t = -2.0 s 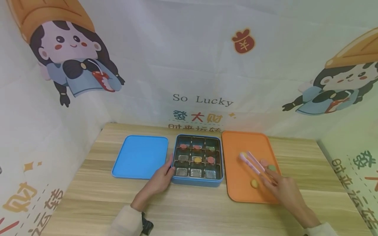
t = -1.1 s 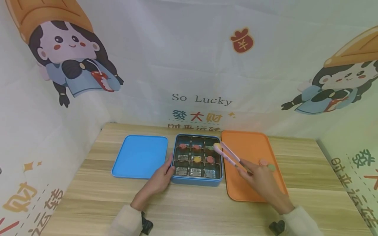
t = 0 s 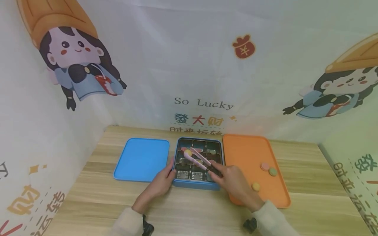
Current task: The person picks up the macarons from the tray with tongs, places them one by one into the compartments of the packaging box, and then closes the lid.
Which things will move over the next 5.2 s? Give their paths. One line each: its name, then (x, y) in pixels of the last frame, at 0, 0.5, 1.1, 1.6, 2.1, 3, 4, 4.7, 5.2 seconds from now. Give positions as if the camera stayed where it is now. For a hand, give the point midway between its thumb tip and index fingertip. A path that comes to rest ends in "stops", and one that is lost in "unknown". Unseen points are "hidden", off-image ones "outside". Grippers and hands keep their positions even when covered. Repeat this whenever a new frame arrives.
pink-tipped metal tongs: (204, 165) (202, 165) (201, 166) (211, 164) (240, 164) (271, 174) (279, 177) (275, 175) (267, 170)
yellow macaron: (188, 153) (185, 155) (185, 160) stops
pink macaron: (265, 167) (265, 167) (265, 167) (265, 167) (265, 167) (265, 167) (266, 166) (261, 161) (252, 156)
right hand: (204, 163) (201, 166) (202, 166) (212, 164) (237, 166) (266, 177) (273, 179) (269, 177) (260, 173)

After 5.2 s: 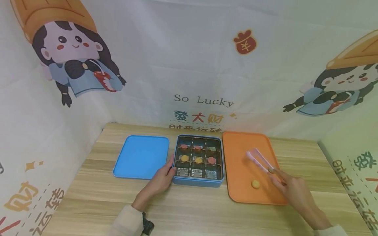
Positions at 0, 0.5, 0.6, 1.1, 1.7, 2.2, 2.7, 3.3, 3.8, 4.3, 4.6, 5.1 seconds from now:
pink-tipped metal tongs: (267, 167) (255, 167) (252, 167) (238, 167) (223, 168) (212, 170) (203, 174) (201, 175) (201, 175) (226, 169) (242, 173) (256, 180)
pink macaron: (252, 154) (239, 152) (236, 152) (221, 153) (207, 155) (195, 160) (186, 165) (183, 167) (182, 172) stops
right hand: (260, 171) (250, 168) (248, 168) (236, 168) (223, 169) (211, 171) (204, 175) (201, 176) (202, 175) (225, 171) (239, 174) (254, 182)

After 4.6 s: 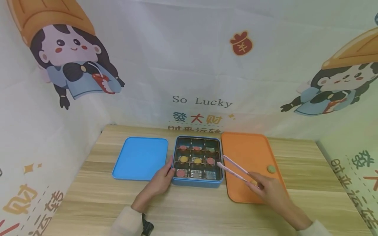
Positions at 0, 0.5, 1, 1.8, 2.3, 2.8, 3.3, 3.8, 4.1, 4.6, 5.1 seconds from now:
pink-tipped metal tongs: (241, 173) (255, 180) (267, 187) (275, 194) (276, 193) (273, 184) (261, 177) (245, 174) (235, 173) (224, 174) (222, 176)
yellow macaron: (255, 184) (255, 184) (255, 184) (256, 184) (255, 183) (252, 174) (240, 166) (223, 163) (214, 164) (202, 167) (201, 170)
right hand: (238, 174) (253, 182) (264, 189) (272, 194) (274, 192) (271, 186) (259, 178) (244, 175) (233, 173) (222, 174) (221, 175)

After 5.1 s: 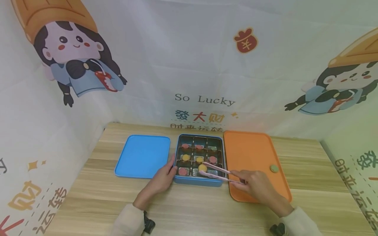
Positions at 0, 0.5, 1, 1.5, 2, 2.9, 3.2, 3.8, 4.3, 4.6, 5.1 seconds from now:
pink-tipped metal tongs: (224, 175) (227, 173) (252, 166) (274, 170) (287, 175) (288, 178) (286, 176) (275, 172) (264, 171) (255, 172) (244, 177)
green macaron: (274, 168) (274, 168) (274, 168) (274, 168) (274, 168) (274, 168) (272, 165) (259, 159) (247, 158) (237, 159) (225, 167)
right hand: (223, 174) (226, 172) (248, 168) (271, 173) (281, 176) (284, 182) (282, 181) (270, 176) (260, 174) (253, 174) (242, 178)

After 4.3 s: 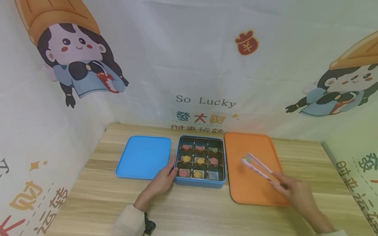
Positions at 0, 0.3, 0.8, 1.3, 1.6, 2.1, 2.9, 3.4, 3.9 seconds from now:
pink-tipped metal tongs: (265, 172) (256, 173) (245, 179) (238, 181) (235, 181) (235, 181) (235, 181) (251, 173) (251, 179)
green macaron: (247, 159) (238, 161) (225, 168) (218, 172) (215, 173) (215, 173) (213, 176) stops
right hand: (261, 176) (254, 176) (243, 179) (237, 181) (234, 181) (233, 181) (233, 181) (247, 176) (246, 182)

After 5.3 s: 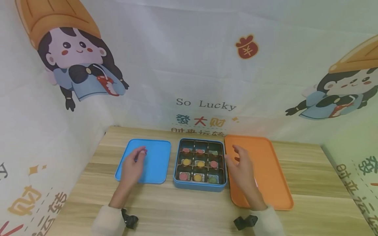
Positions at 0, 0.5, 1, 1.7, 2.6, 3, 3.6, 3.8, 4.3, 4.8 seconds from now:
blue square box lid: (144, 161) (144, 161) (145, 161) (145, 161) (143, 162) (141, 158) (141, 153) (143, 152) (152, 151) (162, 150)
left hand: (144, 146) (128, 144) (120, 148) (119, 149) (118, 149) (117, 146) (115, 144) (118, 143) (128, 144) (138, 141)
right hand: (222, 148) (194, 148) (167, 156) (157, 161) (153, 160) (152, 159) (159, 153) (163, 152) (173, 148) (184, 146)

